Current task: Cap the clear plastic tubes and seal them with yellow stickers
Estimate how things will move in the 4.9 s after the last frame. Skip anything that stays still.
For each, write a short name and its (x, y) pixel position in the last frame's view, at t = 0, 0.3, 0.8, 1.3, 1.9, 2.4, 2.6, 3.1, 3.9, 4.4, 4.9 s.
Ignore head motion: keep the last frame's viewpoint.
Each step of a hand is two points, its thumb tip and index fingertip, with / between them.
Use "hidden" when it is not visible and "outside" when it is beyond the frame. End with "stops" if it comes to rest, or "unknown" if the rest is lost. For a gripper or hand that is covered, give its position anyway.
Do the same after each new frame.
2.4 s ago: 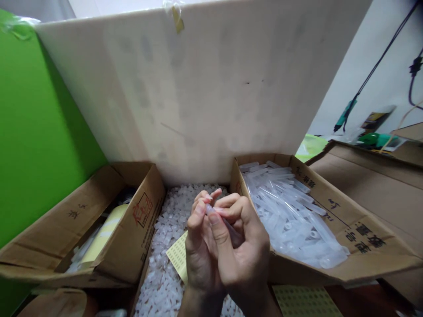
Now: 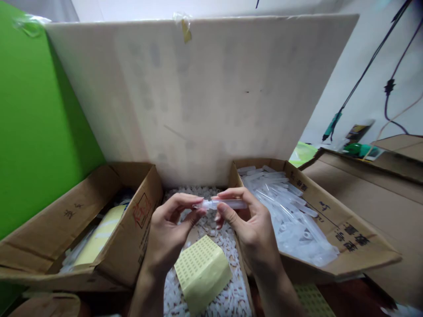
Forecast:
clear plastic tube: (226, 204) (225, 206) (227, 206) (240, 201) (237, 200) (237, 218) (246, 216) (242, 218) (236, 222) (233, 223) (232, 220)
folded yellow sticker sheet: (202, 272) (202, 272) (202, 272) (202, 272) (200, 214) (198, 214) (199, 213) stops
small white cap: (200, 205) (199, 208) (206, 207) (216, 198) hidden hidden hidden hidden hidden hidden hidden
left hand: (204, 210)/(202, 205) (204, 205)/(205, 211) (209, 205)/(209, 228) (219, 228)/(216, 211) (196, 221)/(196, 231) (197, 216)/(195, 225) (208, 217)/(209, 212) (207, 215)/(208, 213) (201, 212)/(205, 215) (198, 212)/(202, 217) (198, 213)/(202, 218)
right hand: (217, 201)/(219, 199) (219, 198)/(223, 202) (220, 200)/(224, 206) (230, 192)/(237, 198) (226, 193)/(223, 197) (208, 212)/(207, 217) (218, 205)/(216, 213) (216, 207)/(211, 215) (226, 219)/(210, 217) (220, 219)/(207, 220) (213, 213)/(208, 221)

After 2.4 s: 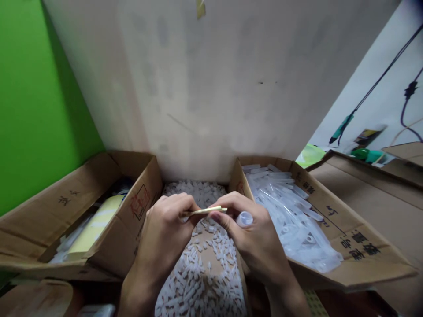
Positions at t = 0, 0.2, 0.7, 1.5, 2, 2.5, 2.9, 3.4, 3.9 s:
clear plastic tube: (244, 219) (254, 217) (249, 220) (241, 222) (238, 223) (237, 220) (232, 221) stops
folded yellow sticker sheet: (202, 212) (203, 212) (204, 210) (204, 212) (206, 212) (205, 210) (208, 213) (207, 221) (211, 218)
left hand: (198, 213)/(196, 222) (211, 216)/(213, 210) (210, 213)/(212, 211) (204, 209)/(208, 213) (200, 209)/(205, 214) (201, 211)/(205, 217) (217, 215)/(220, 226) (222, 218)/(223, 228) (224, 214)/(227, 223)
right hand: (211, 210)/(210, 215) (223, 203)/(221, 212) (222, 205)/(216, 214) (229, 219)/(214, 216) (224, 218)/(210, 218) (216, 212)/(211, 220) (218, 214)/(213, 221) (217, 213)/(216, 223) (222, 212)/(214, 217)

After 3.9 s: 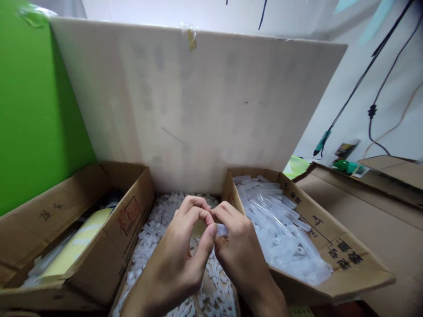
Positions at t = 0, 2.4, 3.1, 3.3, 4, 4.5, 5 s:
clear plastic tube: hidden hidden hidden (264, 194) (210, 224) (212, 230) (208, 234)
folded yellow sticker sheet: hidden (161, 262) (151, 267) (150, 264) (138, 240) hidden hidden
left hand: (212, 224)/(215, 233) (192, 238)/(190, 236) (192, 237)/(186, 240) (188, 235)/(185, 238) (189, 232)/(188, 226) (181, 225)/(181, 231) (180, 233)/(176, 241)
right hand: (212, 223)/(204, 228) (255, 213)/(258, 215) (256, 218)/(251, 215) (254, 197)/(257, 198) (192, 222)/(188, 225) (198, 231)/(189, 234) (197, 236)/(185, 243)

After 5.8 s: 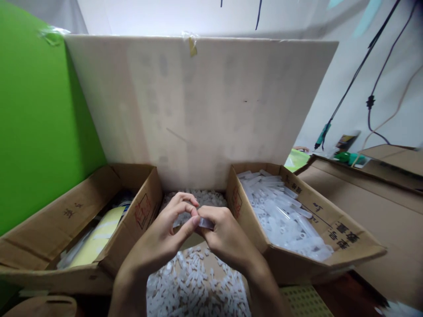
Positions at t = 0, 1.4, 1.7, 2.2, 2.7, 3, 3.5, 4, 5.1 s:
clear plastic tube: (206, 224) hidden hidden hidden (269, 236) (232, 209) (214, 197) (208, 201) (169, 210)
folded yellow sticker sheet: (192, 238) (173, 243) (176, 253) (179, 267) stops
left hand: (199, 216)/(197, 225) (187, 222)/(183, 227) unknown
right hand: (195, 222)/(202, 236) (214, 209)/(211, 223) (233, 210)/(220, 209) unknown

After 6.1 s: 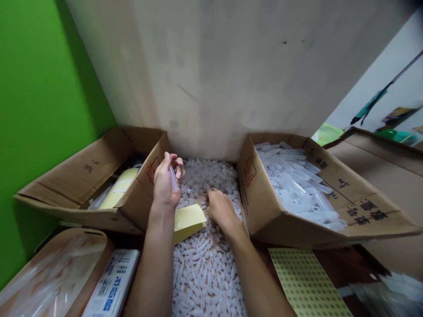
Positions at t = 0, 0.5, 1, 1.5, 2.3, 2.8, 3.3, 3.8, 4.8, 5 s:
clear plastic tube: (173, 178) (181, 177) (186, 171) (193, 165) (193, 163) (193, 167) (194, 165) (197, 166) (210, 169) (209, 170)
left hand: (168, 153)/(176, 158) (176, 150)/(181, 158) (180, 145)/(187, 153) (186, 149)/(191, 149) (185, 151)/(196, 153) (190, 141)/(193, 146) (194, 150)/(192, 156) (203, 152)/(193, 161) (226, 171)/(220, 161) (226, 170)/(222, 159)
right hand: (213, 201)/(206, 200) (197, 178)/(192, 186) (188, 187)/(196, 193) (197, 183)/(204, 187) (200, 182)/(210, 190) (219, 173)/(212, 166) (222, 166)/(231, 162) (220, 165)/(230, 164) (232, 163)/(229, 158) (229, 165)/(226, 161)

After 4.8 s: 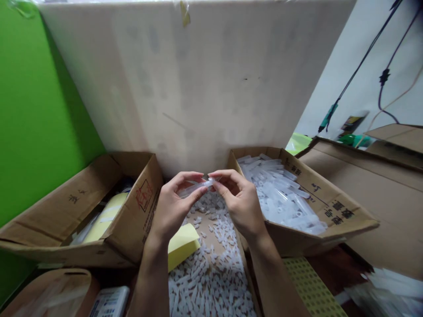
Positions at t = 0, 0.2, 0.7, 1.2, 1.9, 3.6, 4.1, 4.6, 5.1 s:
clear plastic tube: (194, 188) (193, 189) (198, 191) (191, 189) (193, 189) (141, 184) hidden hidden hidden
small white cap: (211, 182) (209, 184) (215, 188) (209, 185) (210, 186) (165, 201) hidden hidden hidden
left hand: (209, 188)/(203, 180) (209, 188)/(204, 178) (213, 192)/(204, 173) (209, 189)/(199, 172) (210, 187)/(200, 171) (124, 169)/(150, 165) outside (199, 192)/(203, 201) (215, 238)/(219, 232)
right hand: (213, 181)/(211, 177) (210, 183)/(208, 180) (216, 174)/(215, 198) (210, 186)/(208, 183) (210, 180)/(210, 185) unknown

